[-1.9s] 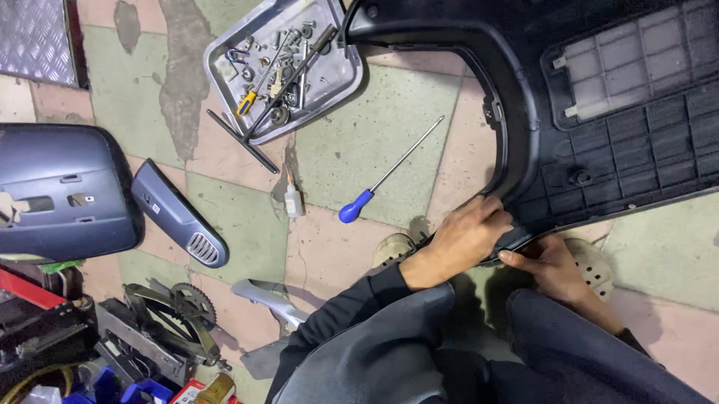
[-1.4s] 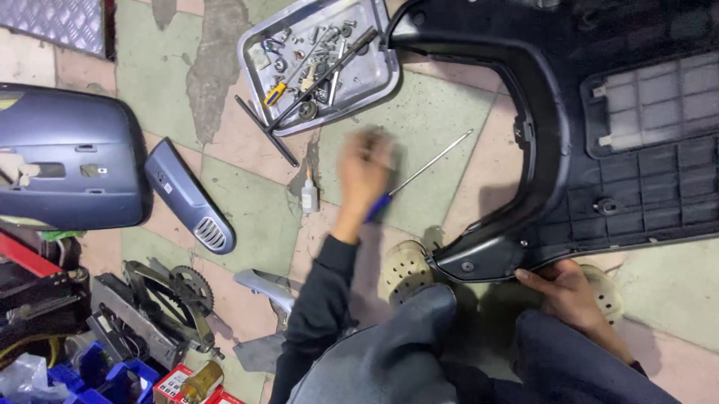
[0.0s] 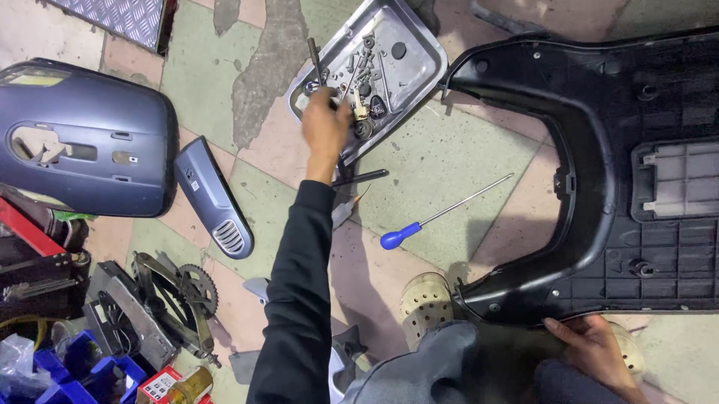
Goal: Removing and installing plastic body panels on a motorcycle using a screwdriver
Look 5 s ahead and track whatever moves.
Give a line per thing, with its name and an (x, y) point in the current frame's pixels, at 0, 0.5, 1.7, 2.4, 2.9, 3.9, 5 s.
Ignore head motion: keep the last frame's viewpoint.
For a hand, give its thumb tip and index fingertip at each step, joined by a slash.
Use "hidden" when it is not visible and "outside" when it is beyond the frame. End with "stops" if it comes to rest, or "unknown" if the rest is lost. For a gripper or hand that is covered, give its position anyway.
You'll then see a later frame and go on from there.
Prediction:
black plastic floorboard panel: (640, 180) (642, 182) (663, 232) (659, 228) (643, 221) (628, 223) (627, 217)
blue-handled screwdriver: (436, 217) (436, 217) (436, 217) (436, 217) (400, 247) (495, 268) (619, 313)
small silver screw: hidden hidden (546, 315) (541, 305) (541, 305) (538, 303) hidden
left hand: (347, 98)/(335, 93) (350, 107)/(351, 101) (547, 315)/(544, 312) (482, 251)/(471, 228) (384, 261)/(373, 241) (497, 248)/(479, 231) (672, 336)/(668, 339)
right hand: (550, 323)/(549, 319) (549, 323)/(550, 318) (525, 320)/(522, 304) (536, 315)/(533, 303) (524, 315)/(528, 304) (519, 313)/(519, 294) (515, 317)/(518, 308)

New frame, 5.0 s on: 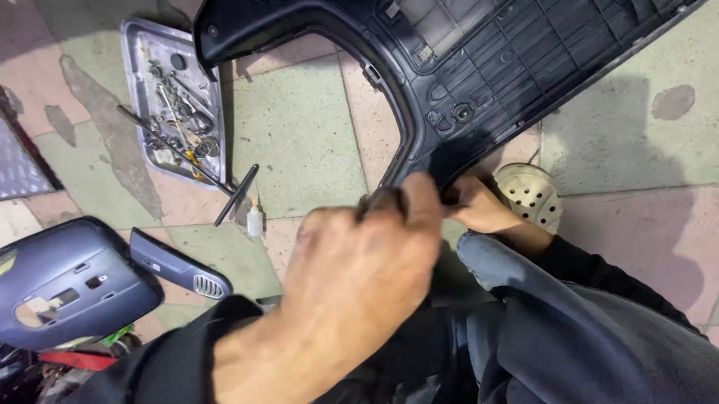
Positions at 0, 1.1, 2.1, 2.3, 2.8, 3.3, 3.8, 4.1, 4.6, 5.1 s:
black plastic floorboard panel: (472, 56) (465, 42) (466, 39) (470, 39) (464, 35) (474, 32) (473, 36) (475, 31) (481, 41) (487, 45)
blue-handled screwdriver: (376, 202) (398, 234) (387, 238) (387, 236) (380, 244) (391, 260) (389, 244) (390, 257) (377, 261) (369, 248)
left hand: (388, 207)/(404, 205) (395, 295)/(387, 228) (374, 277)/(380, 274) (384, 286)/(388, 296) (359, 301)/(363, 295) (401, 291)/(384, 321) (370, 287)/(362, 263) (394, 281)/(382, 306) (368, 303)/(355, 285) (365, 291)/(346, 258)
right hand: (432, 215)/(437, 202) (426, 214)/(421, 199) (424, 211)/(438, 217) (425, 211)/(419, 192) (426, 211)/(433, 203) (426, 208)/(421, 193) (428, 206)/(426, 190) (427, 209)/(423, 194) (427, 193)/(458, 205) (427, 187)/(424, 173)

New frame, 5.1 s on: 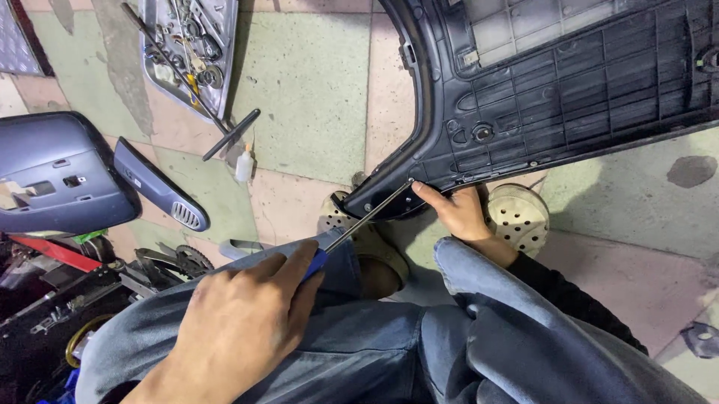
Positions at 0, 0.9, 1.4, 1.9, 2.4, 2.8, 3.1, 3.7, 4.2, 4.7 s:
black plastic floorboard panel: (522, 58) (524, 61) (519, 61) (519, 58) (524, 50) (525, 42) (527, 34) (533, 22) (514, 13) (513, 2)
blue-handled screwdriver: (334, 245) (378, 233) (383, 231) (360, 232) (353, 235) (351, 237) (354, 249) (325, 225) (272, 119) (267, 111)
left hand: (320, 281)/(312, 244) (356, 265)/(353, 232) (388, 283)/(386, 280) (330, 273)/(338, 240) (323, 305)/(328, 261) (343, 266)/(328, 268) (360, 272)/(334, 272) (290, 260)/(283, 258) (274, 148)/(266, 143) (402, 46)/(407, 45)
right hand: (417, 187)/(419, 172) (417, 187)/(418, 180) (412, 194)/(416, 183) (420, 207)/(409, 199) (410, 203)/(443, 219) (408, 199)/(411, 172) (406, 196)/(411, 173) (415, 197)/(420, 165) (433, 185)/(436, 158) (601, 189)/(645, 170)

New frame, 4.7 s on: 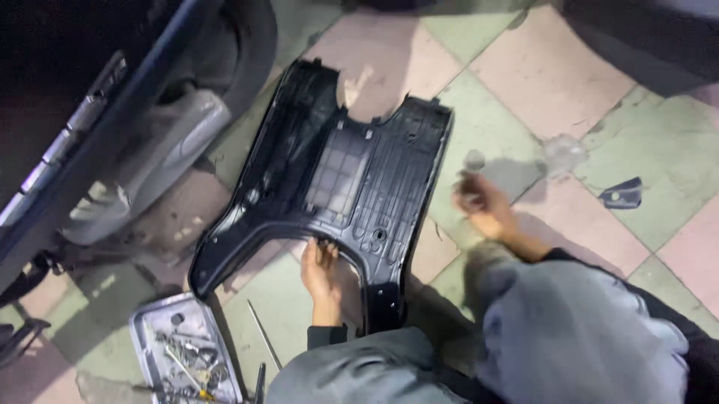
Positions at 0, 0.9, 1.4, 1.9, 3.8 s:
black plastic floorboard panel: (337, 185) (339, 179) (441, 168) outside outside
left hand: (312, 241)/(315, 239) (341, 222)/(326, 241) (417, 230)/(374, 234) outside outside
right hand: (456, 198)/(457, 176) (676, 28)/outside (584, 109)/(562, 82) outside outside

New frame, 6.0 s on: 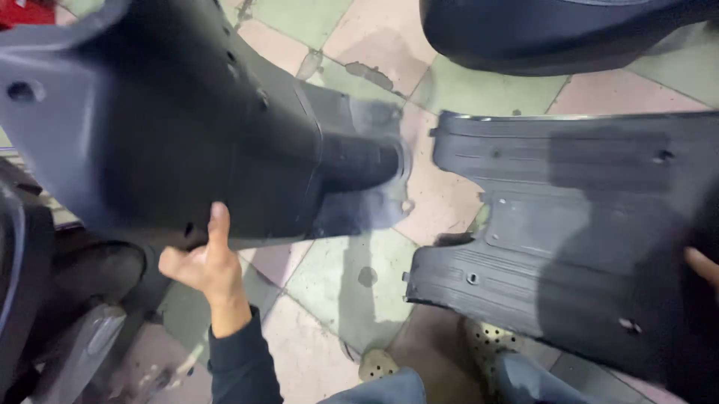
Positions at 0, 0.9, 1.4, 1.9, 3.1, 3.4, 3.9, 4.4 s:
black plastic floorboard panel: (567, 230) (502, 213) (495, 212) (494, 208) (485, 200) (471, 194) (465, 196) (467, 205)
black plastic inner leg shield: (208, 140) (255, 221) (248, 227) (224, 217) (220, 204) (202, 218) (204, 225) (208, 214)
left hand: (218, 205)/(212, 219) (237, 304)/(195, 295) (237, 314)/(192, 302) (345, 278)/(327, 268) (378, 270)/(360, 265) (380, 274)/(364, 274) (379, 277)/(367, 273) (390, 292)/(378, 283)
right hand: (671, 242)/(665, 230) (566, 212)/(574, 211) (561, 212)/(574, 211) (567, 209)/(583, 210) (444, 164)/(456, 120) (385, 167)/(397, 129) (367, 160)/(376, 131) (379, 157)/(378, 146)

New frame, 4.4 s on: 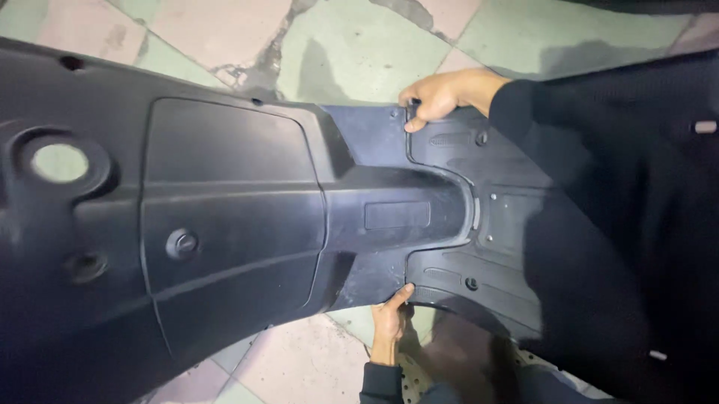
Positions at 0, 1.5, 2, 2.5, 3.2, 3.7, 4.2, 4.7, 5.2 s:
black plastic floorboard panel: (539, 219) (640, 251) (569, 228) (556, 229) (653, 291) hidden hidden hidden hidden
black plastic inner leg shield: (180, 224) (169, 224) (221, 199) (201, 212) (226, 237) (198, 299) (208, 337) hidden hidden
left hand: (411, 290)/(397, 277) (353, 308)/(338, 288) (360, 290)/(349, 275) (308, 331)/(302, 316) outside/(209, 402) outside outside unknown
right hand: (408, 131)/(405, 113) (667, 243)/(706, 222) (645, 240)/(639, 244) (647, 226)/(645, 219) (642, 243)/(641, 236) unknown

